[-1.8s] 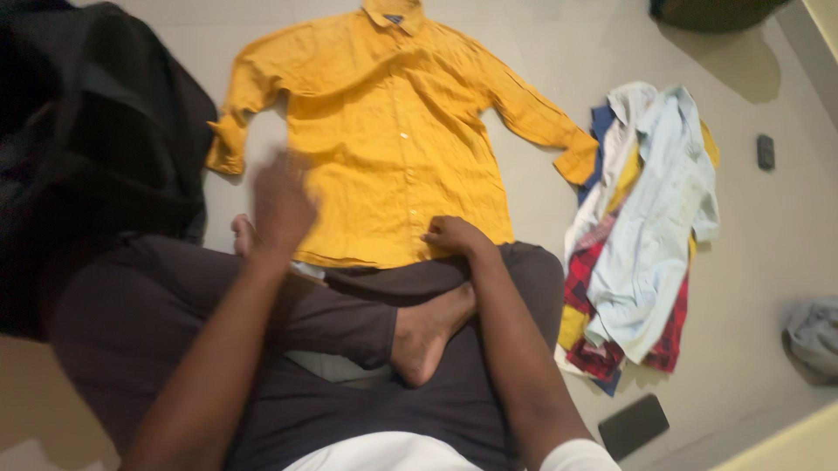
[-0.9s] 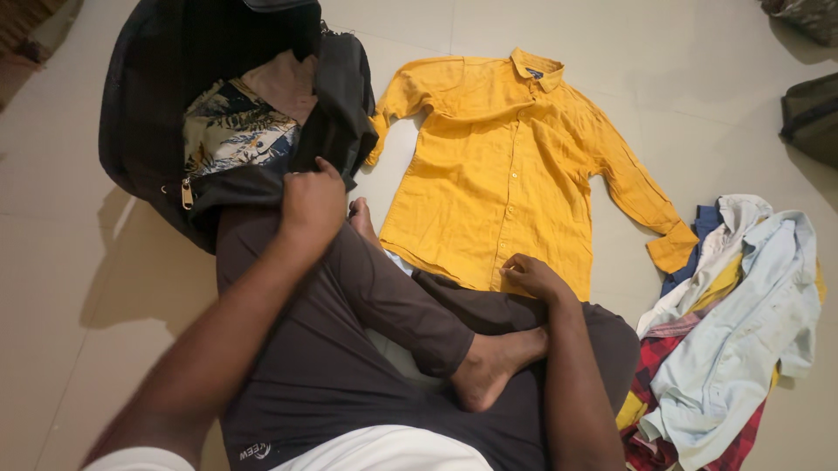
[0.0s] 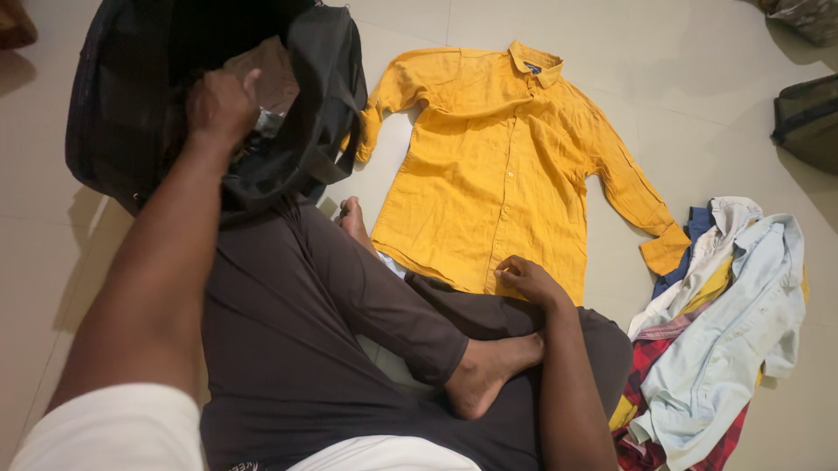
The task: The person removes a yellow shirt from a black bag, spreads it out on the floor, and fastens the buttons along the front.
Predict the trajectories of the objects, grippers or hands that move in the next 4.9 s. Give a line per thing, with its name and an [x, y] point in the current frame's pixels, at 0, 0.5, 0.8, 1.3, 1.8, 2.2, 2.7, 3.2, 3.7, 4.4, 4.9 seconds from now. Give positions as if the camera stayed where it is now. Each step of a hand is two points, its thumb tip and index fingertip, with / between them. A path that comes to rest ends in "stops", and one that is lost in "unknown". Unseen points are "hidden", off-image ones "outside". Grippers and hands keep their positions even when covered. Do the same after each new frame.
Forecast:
black bag: [216, 105] [214, 106] [214, 105] [216, 105] [212, 107] [210, 107] [203, 111] [239, 107] [300, 103] stops
leaf-print garment: [259, 128] [254, 143] [196, 138] [252, 150] [184, 140] [246, 154] [246, 158] [225, 148] hidden hidden hidden
dusty pink garment: [268, 73] [269, 78] [291, 91] [278, 84] [276, 86] [274, 87] [275, 90] [262, 83] hidden hidden hidden
left hand: [252, 93]/[230, 91] [253, 115]/[238, 103] [269, 138]/[268, 131] [269, 138]/[246, 118] [267, 123]/[251, 111] [263, 131]/[248, 129] [267, 147]/[249, 139] [246, 131]/[229, 118] [311, 115]/[292, 81] [339, 177]/[333, 145] [424, 258]/[427, 214]
right hand: [499, 276]/[501, 274] [497, 276]/[499, 275] [499, 277]/[500, 274] [499, 277]/[501, 275] [497, 277]/[499, 274] [498, 279]/[499, 275] [497, 280]/[499, 278] [492, 280]/[493, 277] [503, 273]/[507, 271] [499, 276]/[506, 276] [514, 270]/[541, 242]

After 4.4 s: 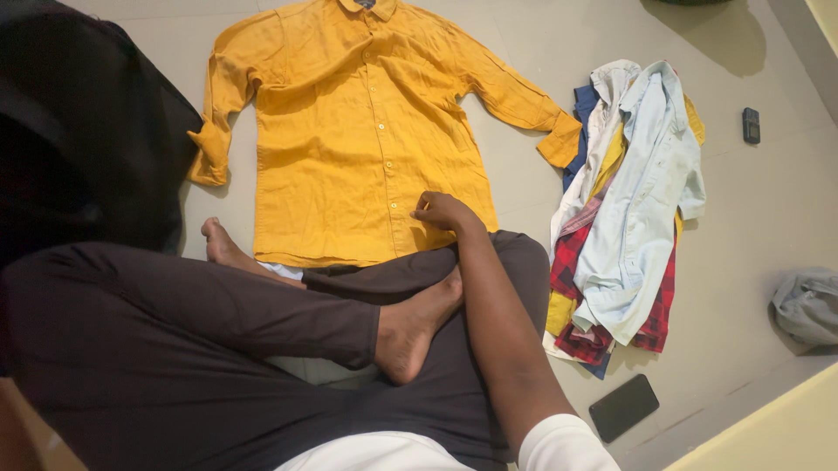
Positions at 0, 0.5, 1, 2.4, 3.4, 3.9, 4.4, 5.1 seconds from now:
yellow button-up shirt: [369, 128] [372, 131] [368, 125] [378, 131] [379, 136] [385, 134] [379, 137] [376, 144]
left hand: [152, 195]/[118, 165] [330, 231]/[315, 187] [331, 228]/[323, 198] [334, 218]/[325, 174] [336, 200]/[305, 150] [306, 115]/[283, 86] [292, 91]/[264, 61] [368, 218]/[347, 171]
right hand: [413, 216]/[422, 213] [428, 204]/[443, 166] [430, 200]/[444, 182] [428, 205]/[452, 172] [426, 187]/[444, 159] [427, 193]/[443, 161] [427, 191]/[443, 159] [433, 208]/[451, 202]

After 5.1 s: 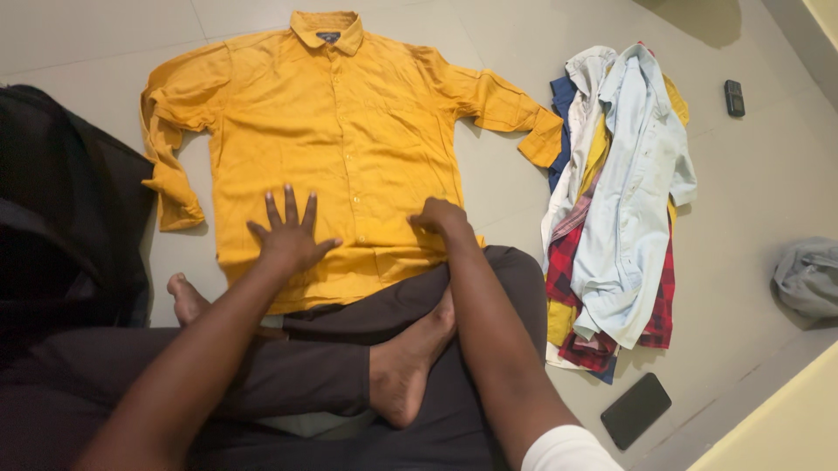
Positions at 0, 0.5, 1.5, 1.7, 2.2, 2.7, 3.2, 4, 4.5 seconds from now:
left hand: [340, 242]/[313, 193] [345, 244]/[327, 199] [356, 232]/[330, 178] [350, 246]/[326, 187] [363, 270]/[351, 244] [360, 221]/[359, 212] [365, 224]/[366, 217] [368, 217]/[364, 214] [366, 213]/[363, 211]
right hand: [409, 220]/[429, 209] [408, 219]/[424, 194] [400, 213]/[420, 170] [406, 216]/[420, 205] [388, 229]/[401, 221] [370, 228]/[383, 217] [378, 227]/[383, 217] [377, 215]/[378, 211] [375, 210]/[378, 210]

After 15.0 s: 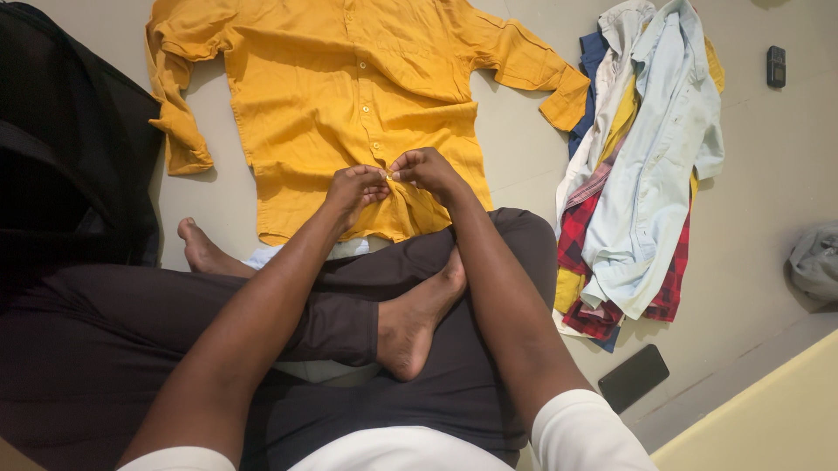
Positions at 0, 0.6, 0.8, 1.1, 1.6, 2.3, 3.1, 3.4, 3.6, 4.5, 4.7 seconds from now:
left hand: [380, 173]/[383, 174] [386, 179]/[387, 175] [386, 178]/[385, 174] [387, 175]/[377, 176] [382, 190]/[365, 161] [335, 181]/[338, 158] [350, 176]/[336, 160] [371, 203]/[342, 140] [376, 210]/[349, 149] [382, 211]/[359, 156] [380, 190]/[362, 167]
right hand: [394, 177]/[394, 172] [397, 174]/[395, 171] [399, 171]/[398, 168] [400, 166]/[403, 165] [405, 212]/[410, 183] [425, 193]/[427, 169] [414, 156]/[428, 150] [412, 188]/[431, 132] [417, 196]/[441, 136] [412, 171]/[428, 142] [405, 155]/[414, 145]

